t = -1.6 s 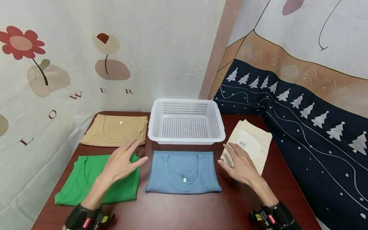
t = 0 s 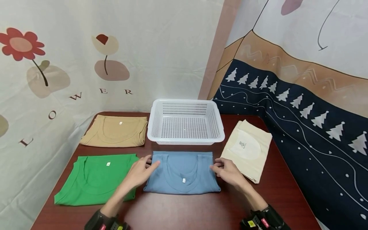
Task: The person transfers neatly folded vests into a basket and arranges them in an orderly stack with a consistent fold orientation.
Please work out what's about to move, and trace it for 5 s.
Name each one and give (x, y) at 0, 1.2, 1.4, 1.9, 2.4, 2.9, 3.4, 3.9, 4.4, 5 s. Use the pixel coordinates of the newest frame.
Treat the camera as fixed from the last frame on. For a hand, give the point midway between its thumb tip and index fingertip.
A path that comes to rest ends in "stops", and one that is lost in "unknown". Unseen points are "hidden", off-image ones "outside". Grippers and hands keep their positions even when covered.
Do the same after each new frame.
blue folded vest: (182, 172) (183, 174) (183, 174) (183, 174) (182, 173) (182, 171) (181, 166) (182, 152) (182, 136) (183, 124)
left hand: (155, 159) (162, 168) (162, 169) (158, 169) (157, 167) (155, 165) (152, 158) (151, 146) (153, 129) (156, 116)
right hand: (213, 165) (206, 165) (205, 166) (206, 167) (206, 166) (211, 163) (212, 156) (214, 142) (213, 129) (212, 117)

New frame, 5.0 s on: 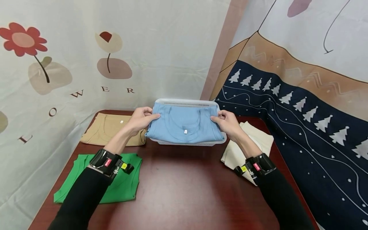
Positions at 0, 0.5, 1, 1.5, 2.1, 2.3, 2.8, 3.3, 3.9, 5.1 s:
blue folded vest: (185, 125) (186, 118) (188, 116) (188, 121) (187, 125) stops
left hand: (158, 116) (162, 110) (164, 109) (165, 113) (166, 115) (165, 116) (167, 121) (166, 125) (173, 124) (172, 112)
right hand: (214, 118) (214, 112) (216, 111) (213, 113) (211, 117) (210, 118) (209, 121) (207, 124) (203, 123) (203, 114)

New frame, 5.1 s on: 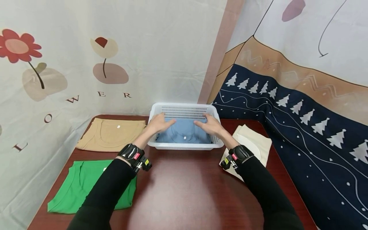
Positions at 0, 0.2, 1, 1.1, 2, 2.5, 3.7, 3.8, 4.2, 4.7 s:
left hand: (170, 116) (170, 115) (165, 122) (163, 125) (148, 142) (135, 151) (89, 163) (87, 163) (80, 164) (78, 166)
right hand: (200, 117) (200, 117) (197, 124) (196, 126) (186, 140) (174, 149) (130, 177) (129, 177) (126, 176) (126, 172)

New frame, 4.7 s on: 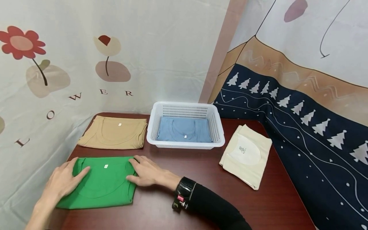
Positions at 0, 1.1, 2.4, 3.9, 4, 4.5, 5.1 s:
green folded vest: (98, 182) (98, 183) (98, 184) (121, 180) (123, 179) (132, 176) (146, 168)
left hand: (80, 162) (73, 167) (74, 167) (97, 166) (100, 165) (108, 161) (123, 152)
right hand: (127, 169) (126, 162) (127, 176) (149, 171) (151, 170) (163, 167) (179, 160)

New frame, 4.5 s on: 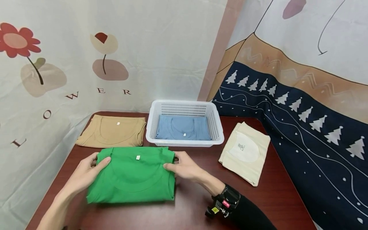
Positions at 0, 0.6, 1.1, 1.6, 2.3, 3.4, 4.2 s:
green folded vest: (133, 175) (149, 168) (165, 157) (175, 146) (181, 129) (184, 119) (185, 123)
left hand: (108, 160) (123, 151) (139, 141) (150, 132) (156, 115) (161, 108) (164, 112)
right hand: (163, 166) (179, 158) (193, 147) (204, 137) (209, 120) (208, 110) (206, 117)

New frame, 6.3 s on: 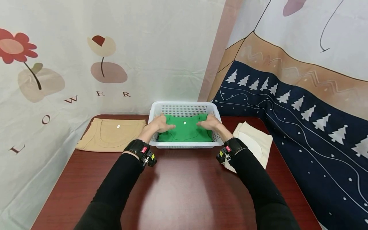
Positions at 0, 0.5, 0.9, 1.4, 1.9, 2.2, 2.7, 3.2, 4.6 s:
left hand: (169, 120) (170, 117) (170, 115) (171, 113) (172, 113) (173, 115) (173, 120) (173, 128) (213, 161)
right hand: (202, 123) (204, 119) (204, 117) (203, 114) (202, 115) (203, 118) (203, 125) unknown

